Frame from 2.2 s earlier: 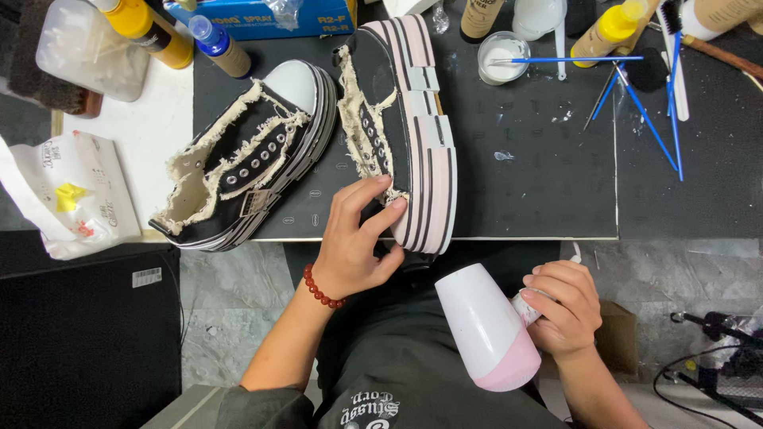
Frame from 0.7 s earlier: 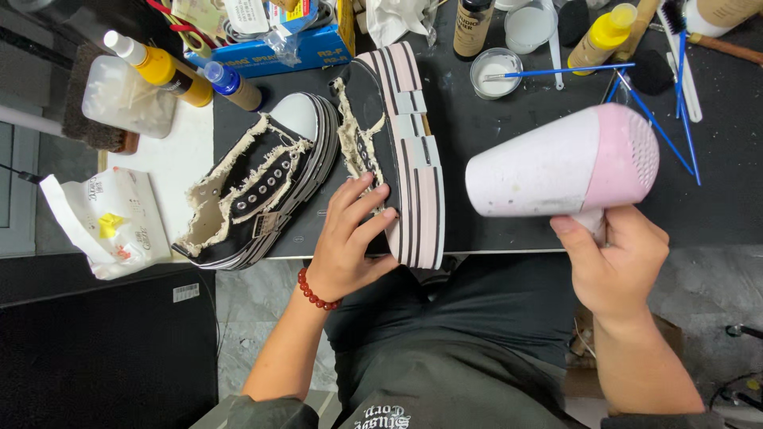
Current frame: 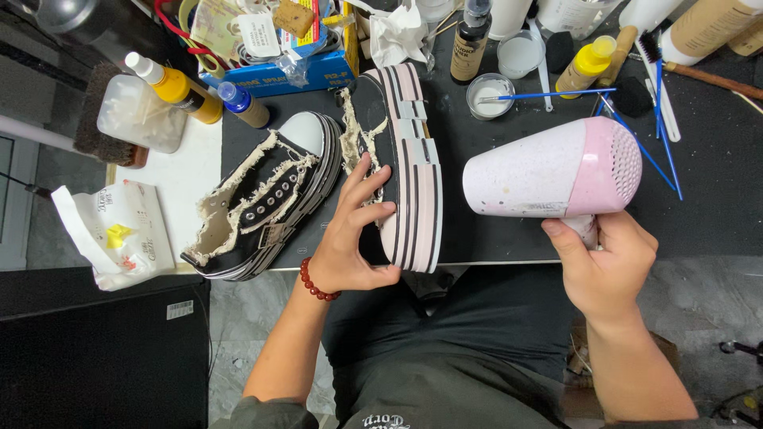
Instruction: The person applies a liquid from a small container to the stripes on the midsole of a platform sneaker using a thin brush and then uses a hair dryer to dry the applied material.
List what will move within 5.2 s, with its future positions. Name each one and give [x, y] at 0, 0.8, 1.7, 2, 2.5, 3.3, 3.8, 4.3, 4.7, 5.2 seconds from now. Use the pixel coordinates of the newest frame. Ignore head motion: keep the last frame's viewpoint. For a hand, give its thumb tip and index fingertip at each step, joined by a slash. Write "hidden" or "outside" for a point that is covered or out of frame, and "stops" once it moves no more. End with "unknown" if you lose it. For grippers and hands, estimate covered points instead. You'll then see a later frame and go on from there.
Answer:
black platform sneaker with pale pink toe cap and striped sole: [393, 167] [449, 169] [380, 161] [376, 161] [384, 164] [389, 164] [391, 171] [390, 173] [400, 165] [395, 169]
white and pink hair dryer: [556, 170] [632, 186] [585, 196] [537, 175] [526, 161] [512, 153] [530, 229] [502, 271] [496, 295] [506, 275]
left hand: [401, 261]/[391, 209] [412, 253]/[414, 224] [391, 243]/[366, 208] [384, 251]/[364, 208] [385, 263]/[368, 215] [408, 271]/[375, 222] [405, 276]/[376, 224] [404, 277]/[374, 218] [412, 275]/[376, 204] [415, 276]/[378, 185]
right hand: [547, 217]/[568, 205] [599, 229]/[617, 215] [568, 236]/[586, 225] [529, 228]/[551, 213] [531, 208]/[558, 187] [518, 198]/[548, 184] [558, 235]/[580, 220] [535, 274]/[542, 241] [538, 267]/[550, 242] [551, 241]/[562, 221]

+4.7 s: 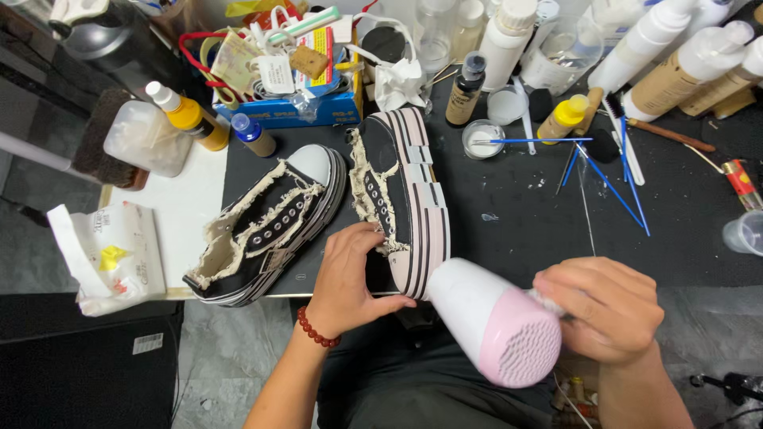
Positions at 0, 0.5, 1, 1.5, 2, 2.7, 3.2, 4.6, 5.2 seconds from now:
white and pink hair dryer: [496, 322] [504, 303] [505, 303] [526, 279] [540, 267] [520, 210] [516, 338] [532, 352] [504, 359]
left hand: [413, 304]/[380, 236] [416, 305]/[384, 218] [415, 310]/[375, 212] [414, 309]/[375, 210] [412, 308]/[374, 210] [408, 308]/[372, 214] [392, 283]/[377, 226] [388, 200]/[366, 167] [372, 195]/[368, 186]
right hand: [534, 295]/[544, 271] [544, 271]/[553, 253] [542, 270]/[556, 254] [548, 270]/[569, 253] [552, 268]/[574, 252] [538, 237]/[561, 216] [544, 322]/[552, 299] [558, 325]/[564, 307] [531, 329]/[542, 311]

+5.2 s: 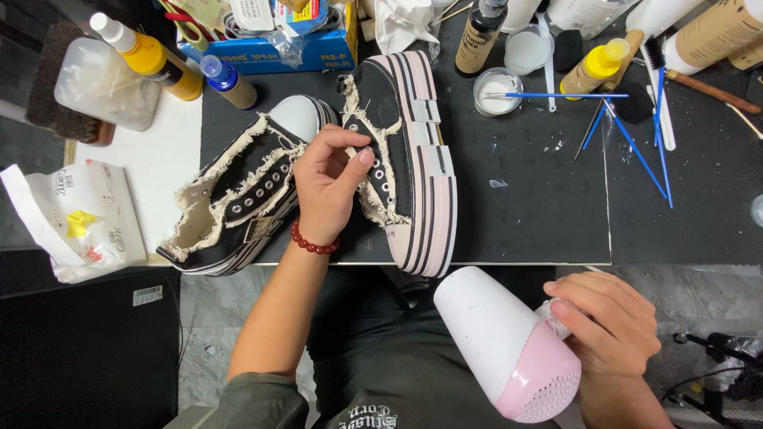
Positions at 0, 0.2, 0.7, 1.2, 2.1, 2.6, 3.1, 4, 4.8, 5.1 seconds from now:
black platform sneaker with pale pink toe cap and striped sole: [404, 162] [407, 161] [407, 160] [424, 142] [416, 135] stops
white and pink hair dryer: [508, 343] [494, 353] [574, 246] [633, 205] [525, 324] [503, 329] [507, 330] [497, 334] [473, 332] [478, 322]
left hand: [370, 155]/[366, 144] [383, 173]/[374, 152] [414, 239]/[424, 170] [430, 157]/[431, 114] [396, 92]/[403, 67] [390, 96]/[398, 75] [387, 99]/[394, 79] [383, 92]/[377, 64] [387, 82]/[386, 50] [389, 86]/[386, 54]
right hand: [540, 313]/[555, 295] [520, 325]/[543, 304] [574, 256]/[605, 230] [603, 234]/[650, 208] [563, 313]/[573, 299] [549, 306]/[556, 300] [557, 299]/[568, 290] [548, 301]/[560, 291] [522, 314]/[535, 306] [530, 304]/[542, 296]

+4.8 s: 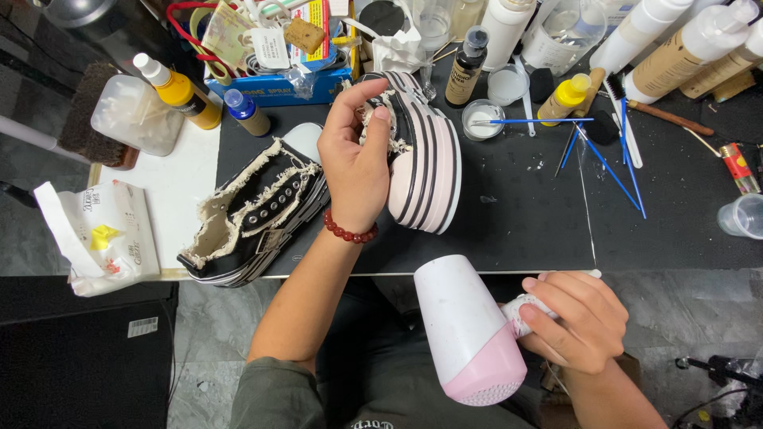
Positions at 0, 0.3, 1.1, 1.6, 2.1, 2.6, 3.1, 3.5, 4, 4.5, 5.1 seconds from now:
black platform sneaker with pale pink toe cap and striped sole: [408, 150] [408, 152] [406, 157] [405, 162] [398, 164] [398, 166] [395, 167] [390, 171] stops
white and pink hair dryer: [470, 330] [473, 319] [483, 324] [483, 333] [484, 325] [506, 300] [526, 239] [519, 220] [511, 169] [514, 159] [505, 163]
left hand: [385, 111]/[385, 86] [388, 115]/[384, 90] [387, 130]/[386, 108] [387, 136]/[387, 115] [380, 145]/[380, 129] [386, 155]/[381, 137] [380, 163]/[376, 145] [375, 175]/[372, 164] [382, 180]/[382, 163] stops
right hand: [513, 312]/[524, 301] [520, 301]/[529, 289] [540, 291]/[545, 283] [541, 300]/[546, 293] [530, 292]/[530, 289] [535, 281]/[540, 269] [535, 249]/[554, 236] [528, 231]/[552, 219] [519, 209]/[544, 184] [520, 205]/[546, 180] [518, 204]/[546, 177]

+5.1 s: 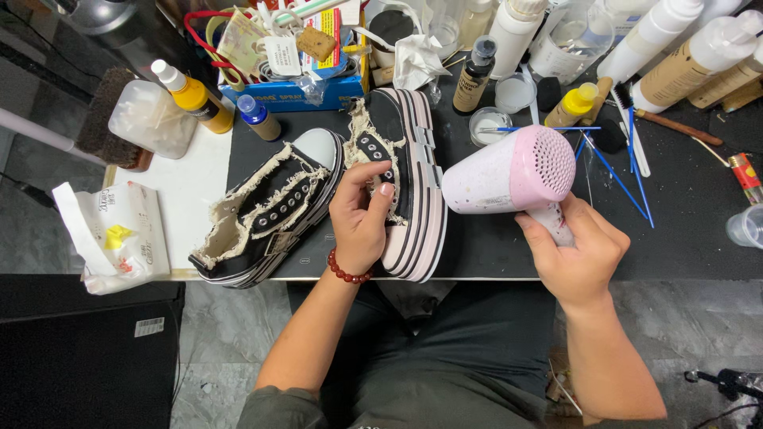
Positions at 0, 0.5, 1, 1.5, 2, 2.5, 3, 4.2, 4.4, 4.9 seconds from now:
black platform sneaker with pale pink toe cap and striped sole: [399, 182] [401, 180] [401, 181] [399, 176] [409, 167] [415, 165] [420, 161] [425, 159] [418, 161] [408, 171]
white and pink hair dryer: [511, 174] [522, 212] [511, 300] [451, 350] [462, 346] [463, 333] [466, 332] [473, 324] [498, 318] [492, 323]
left hand: [390, 186]/[388, 167] [391, 178]/[390, 156] [391, 168]/[391, 149] [379, 159]/[378, 139] [387, 131]/[391, 118] [393, 122]/[396, 107] [398, 117]/[403, 104] [403, 113]/[402, 88] [402, 124]/[401, 101] [396, 164]/[393, 147]
right hand: [524, 215]/[551, 189] [539, 234]/[561, 228] [546, 281]/[558, 271] [491, 324]/[504, 326] [493, 319]/[507, 328] [497, 312]/[510, 322] [499, 317]/[513, 321] [527, 306]/[526, 308] [540, 300]/[543, 296] [530, 307]/[533, 299]

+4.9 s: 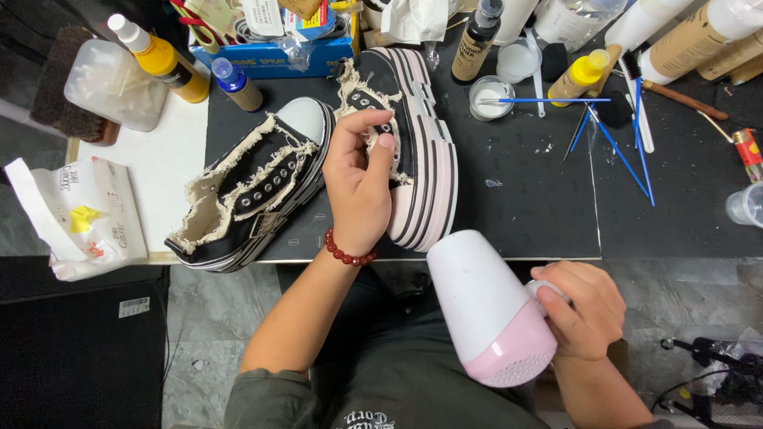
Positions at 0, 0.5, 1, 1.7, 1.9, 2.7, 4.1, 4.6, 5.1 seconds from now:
black platform sneaker with pale pink toe cap and striped sole: [404, 147] [392, 153] stops
white and pink hair dryer: [491, 309] [480, 313] [481, 296] [525, 171] [528, 153] [513, 154] [463, 325] [434, 346] [430, 347]
left hand: [390, 138]/[387, 119] [376, 170]/[371, 155] [380, 174]/[370, 155] [382, 187]/[355, 151] [378, 188]/[356, 157] [383, 190]/[373, 168] [380, 192]/[374, 167] stops
right hand: [531, 292]/[536, 285] [518, 293]/[526, 286] [519, 278]/[527, 266] [537, 205]/[559, 188] [539, 197]/[558, 179] [527, 192]/[556, 174] [504, 306]/[507, 300] [469, 316]/[480, 318] [466, 321]/[469, 327]

